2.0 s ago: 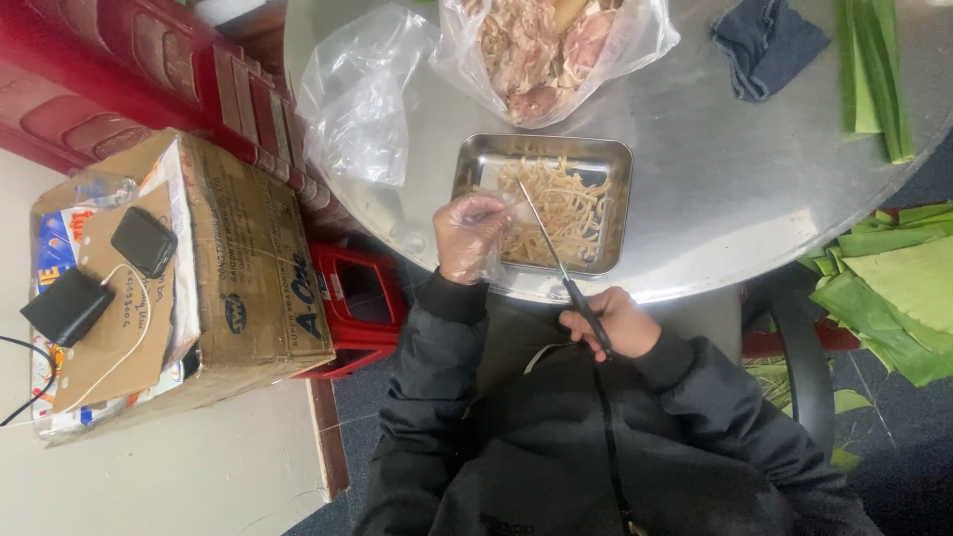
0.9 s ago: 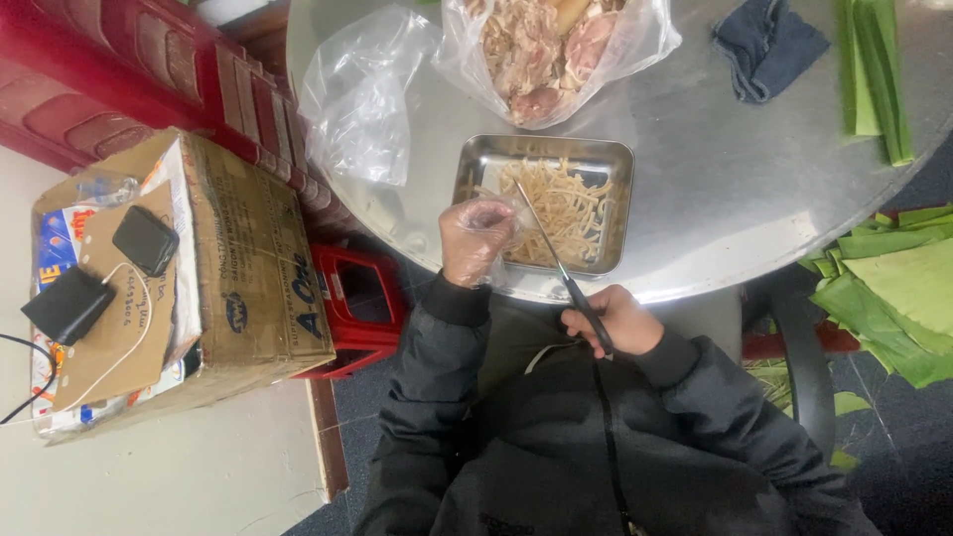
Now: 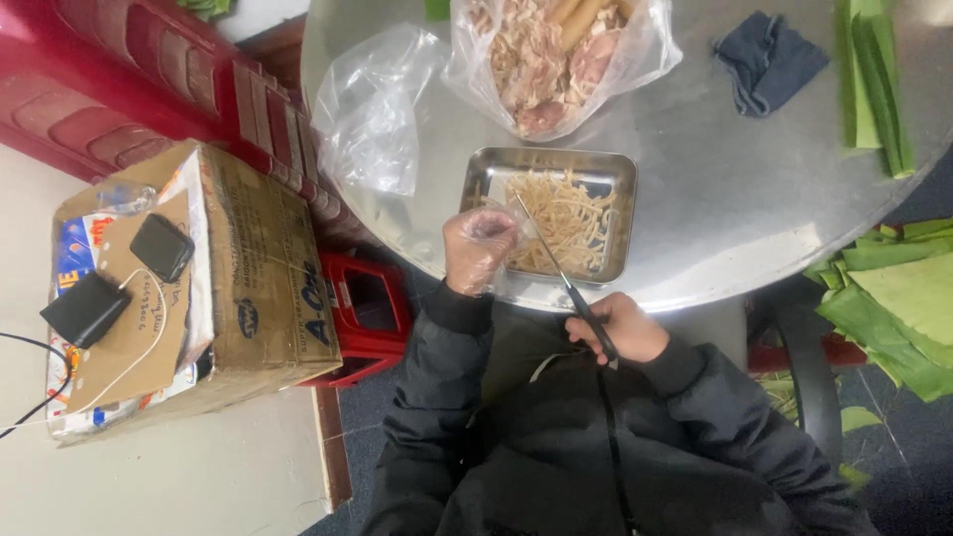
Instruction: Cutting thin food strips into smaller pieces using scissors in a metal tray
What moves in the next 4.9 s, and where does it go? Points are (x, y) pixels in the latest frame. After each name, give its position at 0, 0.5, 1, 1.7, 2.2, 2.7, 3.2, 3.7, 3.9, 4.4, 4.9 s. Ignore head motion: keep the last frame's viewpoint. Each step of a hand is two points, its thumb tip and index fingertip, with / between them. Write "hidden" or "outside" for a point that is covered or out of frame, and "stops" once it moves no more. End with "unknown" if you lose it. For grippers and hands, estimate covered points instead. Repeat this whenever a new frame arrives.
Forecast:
left hand: (519, 229)/(514, 217) (520, 222)/(517, 210) (525, 233)/(524, 221) (530, 224)/(525, 211) (534, 226)/(527, 211) (533, 225)/(521, 210) (531, 214)/(515, 205) (529, 222)/(516, 207) (524, 225)/(509, 206) (540, 228)/(531, 220) (532, 227)/(528, 220)

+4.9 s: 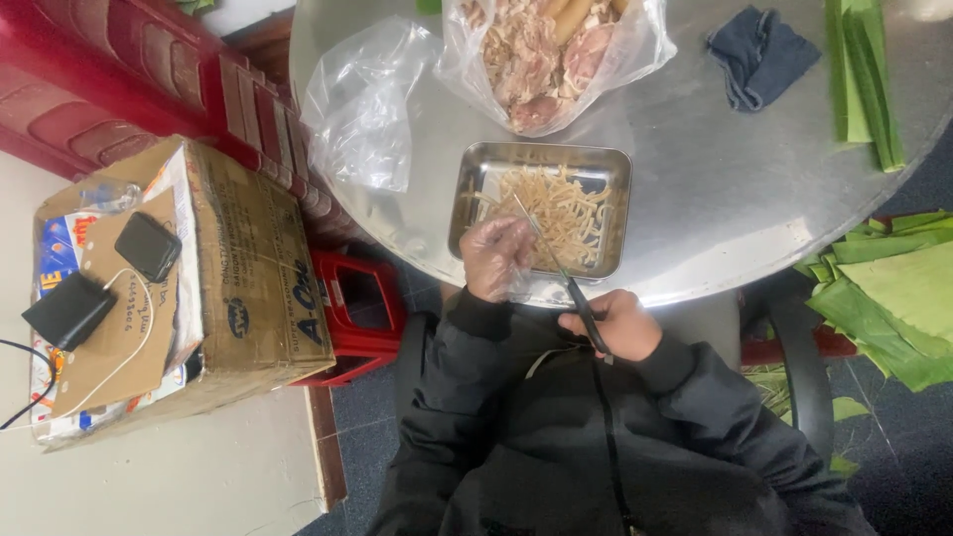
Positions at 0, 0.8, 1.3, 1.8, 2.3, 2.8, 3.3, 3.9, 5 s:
black-handled scissors: (570, 281) (576, 277) (578, 275) (579, 272) (580, 272) (574, 289) (573, 290) (571, 287) (654, 266)
left hand: (526, 224)/(521, 217) (531, 220)/(522, 209) (525, 214)/(517, 206) (532, 220)/(522, 211) (529, 218)/(526, 188) (537, 251)/(533, 213) (537, 246)/(535, 212) (538, 229)/(530, 205) (524, 215)/(525, 203)
right hand: (562, 325)/(582, 340) (565, 314)/(594, 329) (567, 313)/(598, 325) (565, 311)/(605, 322) (571, 308)/(605, 325) (569, 337)/(594, 350) (566, 336)/(590, 351) (569, 332)/(585, 349) (642, 303)/(643, 322)

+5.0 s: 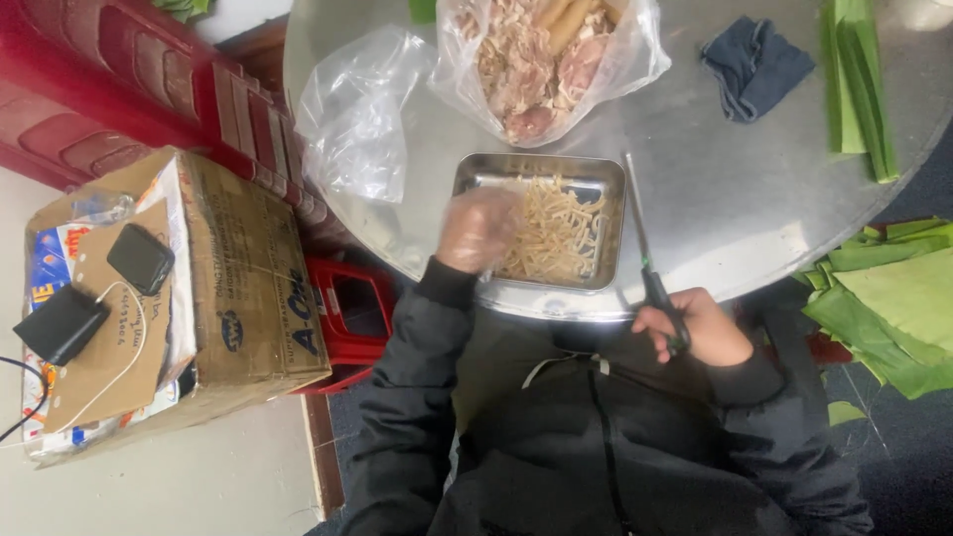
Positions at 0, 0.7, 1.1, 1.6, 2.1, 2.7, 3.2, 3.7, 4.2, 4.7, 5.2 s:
black-handled scissors: (649, 271) (659, 270) (627, 259) (568, 260) (572, 260) (723, 227) (726, 216) (724, 216) (650, 219) (560, 151) (558, 109)
flat pale piece of pork skin: hidden hidden hidden hidden hidden hidden hidden hidden (533, 23) (524, 100) (523, 65)
large tan sheet of pork skin: (567, 28) (567, 28) (567, 28) (567, 28) (567, 28) (567, 28) (560, 29) (552, 30) (564, 8) (545, 61) (545, 31)
left hand: (519, 221)/(520, 209) (502, 210)/(506, 200) (493, 165)/(475, 119) (508, 174)/(511, 154) (550, 170)/(551, 159) outside (549, 13)/outside outside (508, 22)/(524, 5) (524, 99)/(514, 94) (513, 52)/(521, 49)
right hand: (638, 309)/(639, 328) (644, 308)/(646, 328) (583, 299)/(590, 277) (538, 269)/(554, 280) (545, 271)/(552, 274) (691, 278)/(696, 253) (695, 257)/(700, 237) (695, 257)/(700, 240) (662, 258)/(624, 263) (561, 184)/(566, 218) (556, 117)/(555, 174)

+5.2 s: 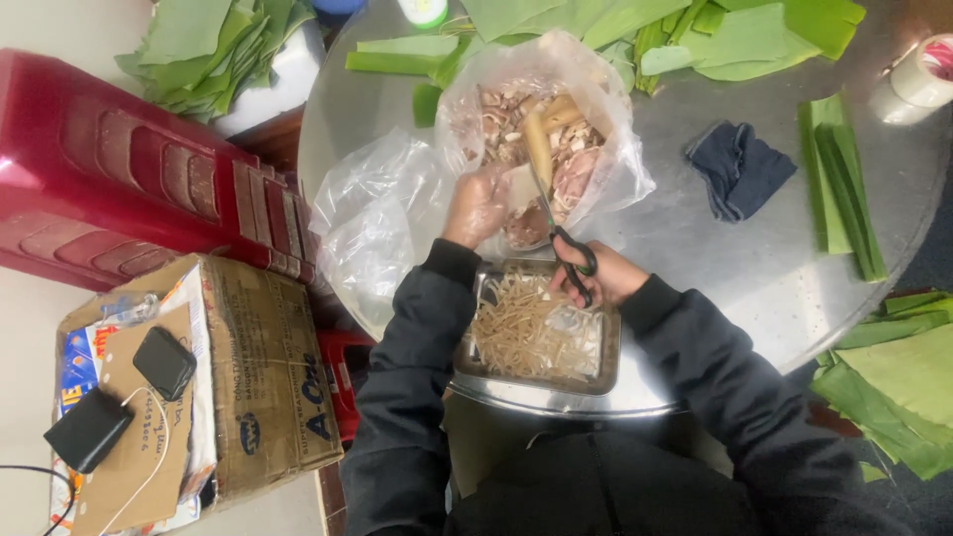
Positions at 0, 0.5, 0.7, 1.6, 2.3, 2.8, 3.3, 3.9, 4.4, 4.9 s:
black-handled scissors: (552, 228) (552, 236) (553, 239) (576, 369) (583, 393) (581, 401) stops
flat pale piece of pork skin: (518, 186) (512, 189) (506, 199) (522, 328) (531, 361) (542, 359) stops
left hand: (508, 176)/(516, 171) (502, 181)/(506, 177) (494, 198)/(491, 193) (505, 332)/(507, 319) (550, 355)/(546, 356) (531, 345)/(538, 353) (528, 346)/(533, 337) (536, 352)/(540, 341) (533, 348)/(538, 337) (530, 345)/(541, 334)
right hand: (551, 239)/(554, 284) (542, 258)/(554, 289) (550, 250)/(552, 292) (558, 414)/(592, 425) (563, 437)/(590, 446) (563, 441)/(585, 463) (573, 452)/(580, 465) (574, 455)/(592, 469) (566, 448)/(590, 471) (566, 441)/(582, 463)

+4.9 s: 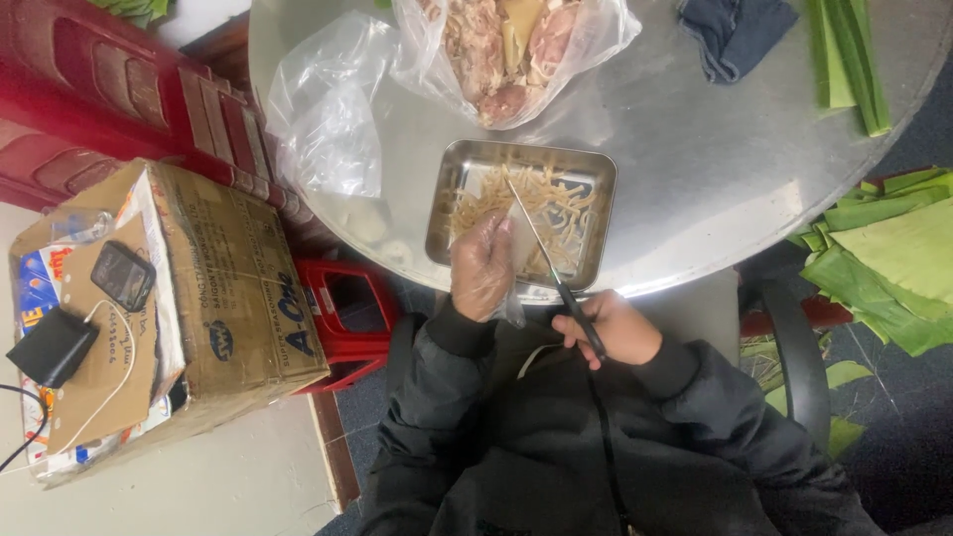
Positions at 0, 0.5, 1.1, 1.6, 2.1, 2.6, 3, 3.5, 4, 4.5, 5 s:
left hand: (508, 220)/(519, 211) (523, 225)/(534, 215) (502, 226)/(507, 213) (515, 227)/(518, 212) (510, 221)/(518, 210) (517, 223)/(523, 210) (507, 227)/(513, 215) (512, 226)/(516, 212) (526, 230)/(533, 225) (507, 229)/(514, 228) (507, 229)/(513, 227)
right hand: (549, 323)/(567, 346) (557, 318)/(563, 340) (563, 340)/(571, 355) (557, 333)/(573, 354) (552, 331)/(565, 354) (544, 318)/(556, 341) (552, 338)/(564, 353) (552, 333)/(569, 349) (546, 324)/(568, 346) (557, 333)/(565, 348) (550, 335)/(570, 355)

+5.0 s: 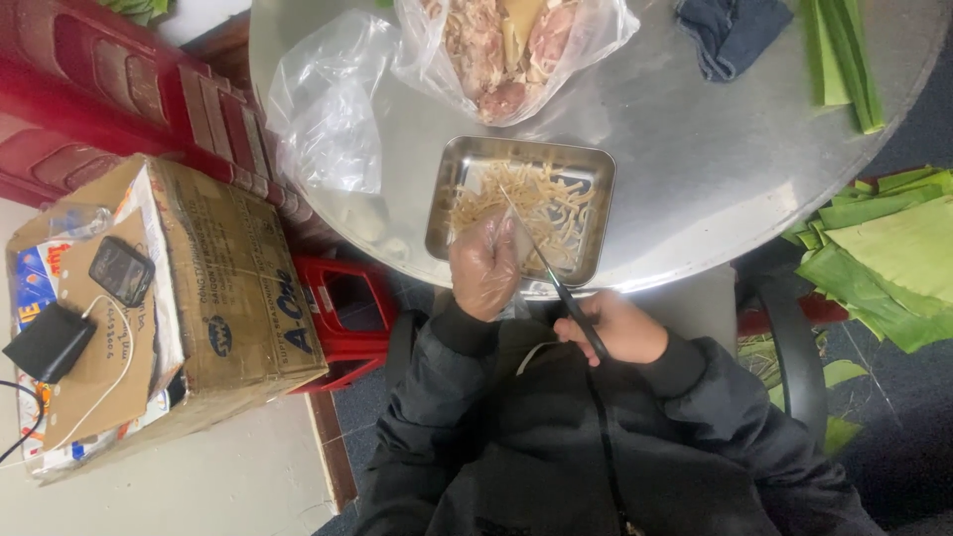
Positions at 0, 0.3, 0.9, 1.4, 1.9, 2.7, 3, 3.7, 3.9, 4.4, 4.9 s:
black-handled scissors: (560, 286) (558, 285) (564, 287) (561, 289) (562, 285) (579, 274) (575, 273) (585, 241) (597, 226) (587, 279) (571, 281)
left hand: (507, 225)/(512, 223) (510, 216)/(517, 214) (507, 221)/(511, 219) (503, 239)/(506, 235) (509, 222)/(514, 214) (508, 232)/(508, 215) (502, 232)/(501, 231) (519, 241)/(521, 239) (504, 258)/(511, 228) (499, 220)/(486, 234) (508, 235)/(511, 228)
right hand: (549, 329)/(568, 350) (549, 331)/(567, 349) (553, 325)/(565, 341) (551, 334)/(565, 346) (553, 329)/(567, 345) (568, 310)/(581, 331) (560, 315)/(579, 336) (564, 289)/(576, 306) (571, 277)/(575, 291) (567, 315)/(578, 320) (559, 327)/(571, 328)

